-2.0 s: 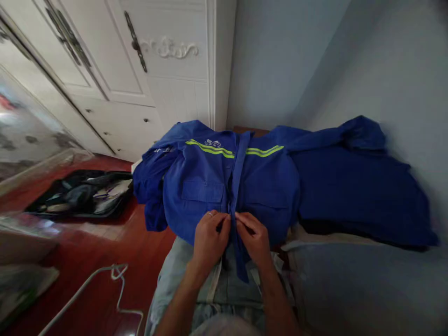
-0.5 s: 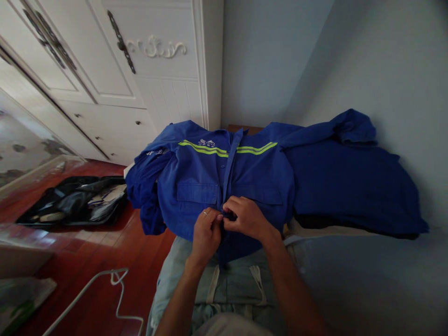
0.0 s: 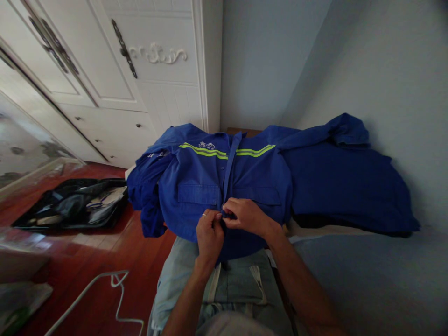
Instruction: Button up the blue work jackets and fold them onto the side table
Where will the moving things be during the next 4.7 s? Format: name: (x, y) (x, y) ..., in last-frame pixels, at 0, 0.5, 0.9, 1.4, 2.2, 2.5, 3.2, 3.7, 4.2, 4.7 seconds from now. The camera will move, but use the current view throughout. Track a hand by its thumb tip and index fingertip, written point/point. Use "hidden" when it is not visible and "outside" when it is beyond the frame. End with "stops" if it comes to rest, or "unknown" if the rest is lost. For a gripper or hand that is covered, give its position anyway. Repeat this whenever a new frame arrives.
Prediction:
left hand: (217, 215)/(222, 221) (218, 213)/(223, 219) (220, 213)/(224, 219) (226, 219)/(227, 220) (224, 218)/(226, 218) (225, 219)/(225, 217) (226, 219)/(232, 223) (219, 201)/(212, 192) (206, 199)/(200, 194) (210, 194)/(202, 190)
right hand: (225, 218)/(227, 215) (226, 218)/(227, 217) (228, 216)/(228, 217) (228, 215)/(229, 216) (229, 211)/(228, 214) (230, 212)/(226, 215) (231, 212)/(230, 205) (231, 204)/(231, 209) (230, 200)/(232, 190) (226, 195)/(225, 188)

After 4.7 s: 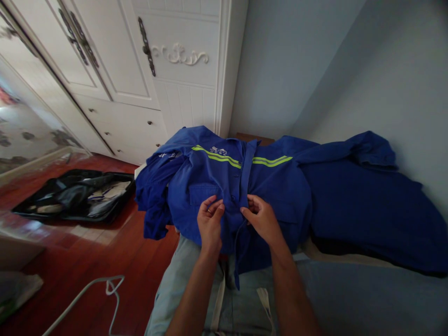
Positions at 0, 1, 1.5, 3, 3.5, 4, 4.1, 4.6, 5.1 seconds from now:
left hand: (224, 204)/(215, 198) (221, 207)/(221, 199) (232, 188)/(231, 190) (232, 184)/(233, 179) (235, 192)/(241, 180) (232, 184)/(226, 191) (235, 183)/(225, 191) (236, 180)/(228, 190) (235, 178)/(232, 188)
right hand: (241, 207)/(239, 198) (245, 184)/(244, 188) (254, 187)/(258, 178) (234, 192)/(239, 177) (237, 190)/(234, 190) (238, 190)/(243, 177) (237, 190)/(241, 176) (241, 192)/(240, 179) (237, 190)/(240, 176)

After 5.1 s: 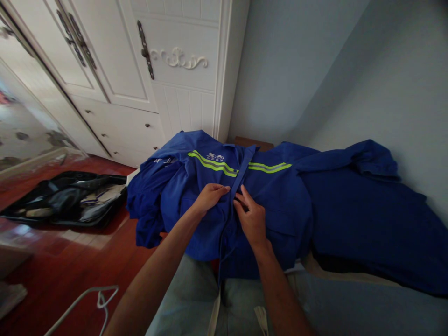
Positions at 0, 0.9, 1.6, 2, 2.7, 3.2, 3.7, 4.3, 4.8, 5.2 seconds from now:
left hand: (233, 188)/(229, 198) (227, 199)/(229, 200) (229, 199)/(225, 194) (228, 200)/(227, 191) (227, 200)/(228, 191) (225, 200)/(230, 189) (230, 202)/(231, 188) stops
right hand: (234, 200)/(238, 185) (231, 201)/(230, 180) (231, 200)/(230, 180) (233, 199)/(230, 186) (233, 197)/(229, 187) (232, 199)/(224, 186) (233, 196)/(228, 187) (229, 196)/(228, 189) (231, 195)/(229, 188) (228, 203)/(225, 191)

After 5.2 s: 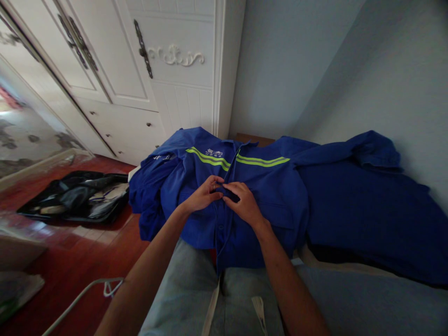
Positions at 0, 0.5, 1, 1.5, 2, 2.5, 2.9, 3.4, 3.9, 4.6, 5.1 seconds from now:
left hand: (224, 196)/(223, 182) (223, 196)/(225, 186) (219, 196)/(226, 184) (219, 195)/(225, 188) (224, 195)/(227, 192) (229, 192)/(229, 188) (228, 190)/(226, 188) (228, 193)/(225, 189) (229, 204)/(231, 189) (232, 206)/(231, 196) (227, 196)/(229, 198)
right hand: (225, 197)/(221, 185) (226, 195)/(224, 192) (234, 188)/(231, 189) (232, 195)/(222, 180) (231, 193)/(228, 190) (234, 194)/(232, 192) (233, 195)/(230, 193) (233, 197)/(230, 193) (234, 197)/(230, 193) (235, 197)/(231, 194) (232, 199)/(230, 196)

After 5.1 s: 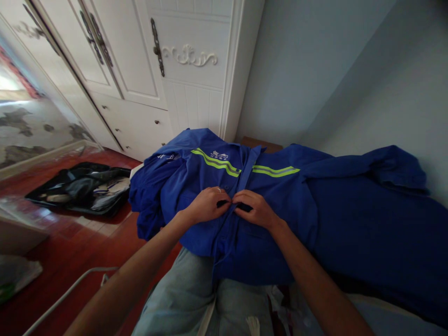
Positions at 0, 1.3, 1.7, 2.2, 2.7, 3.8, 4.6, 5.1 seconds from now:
left hand: (230, 204)/(232, 206) (232, 210)/(233, 207) (233, 208)/(233, 208) (232, 208)/(232, 200) (233, 205)/(234, 203) (235, 208)/(234, 204) (224, 190)/(224, 192) (237, 175)/(231, 178)
right hand: (235, 208)/(233, 204) (233, 208)/(231, 205) (236, 204)/(232, 205) (238, 204)/(233, 204) (237, 203)/(232, 186) (237, 201)/(235, 191) (236, 204)/(230, 188) (232, 176)/(239, 169)

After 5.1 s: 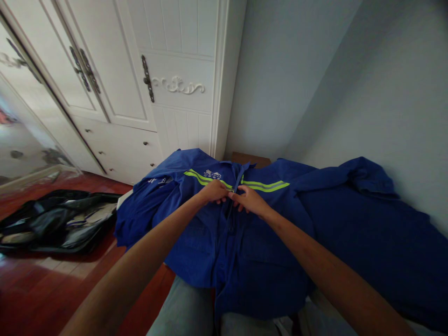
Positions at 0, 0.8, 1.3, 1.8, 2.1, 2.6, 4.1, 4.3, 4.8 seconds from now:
left hand: (232, 194)/(226, 199) (233, 205)/(230, 202) (231, 203)/(233, 199) (234, 199)/(234, 200) stops
right hand: (228, 196)/(233, 187) (240, 192)/(235, 186) (237, 197)/(234, 199) (237, 196)/(234, 195) (238, 194)/(236, 195) (236, 197)/(232, 196) (235, 202)/(229, 189) (237, 200)/(229, 188) (237, 199)/(230, 194)

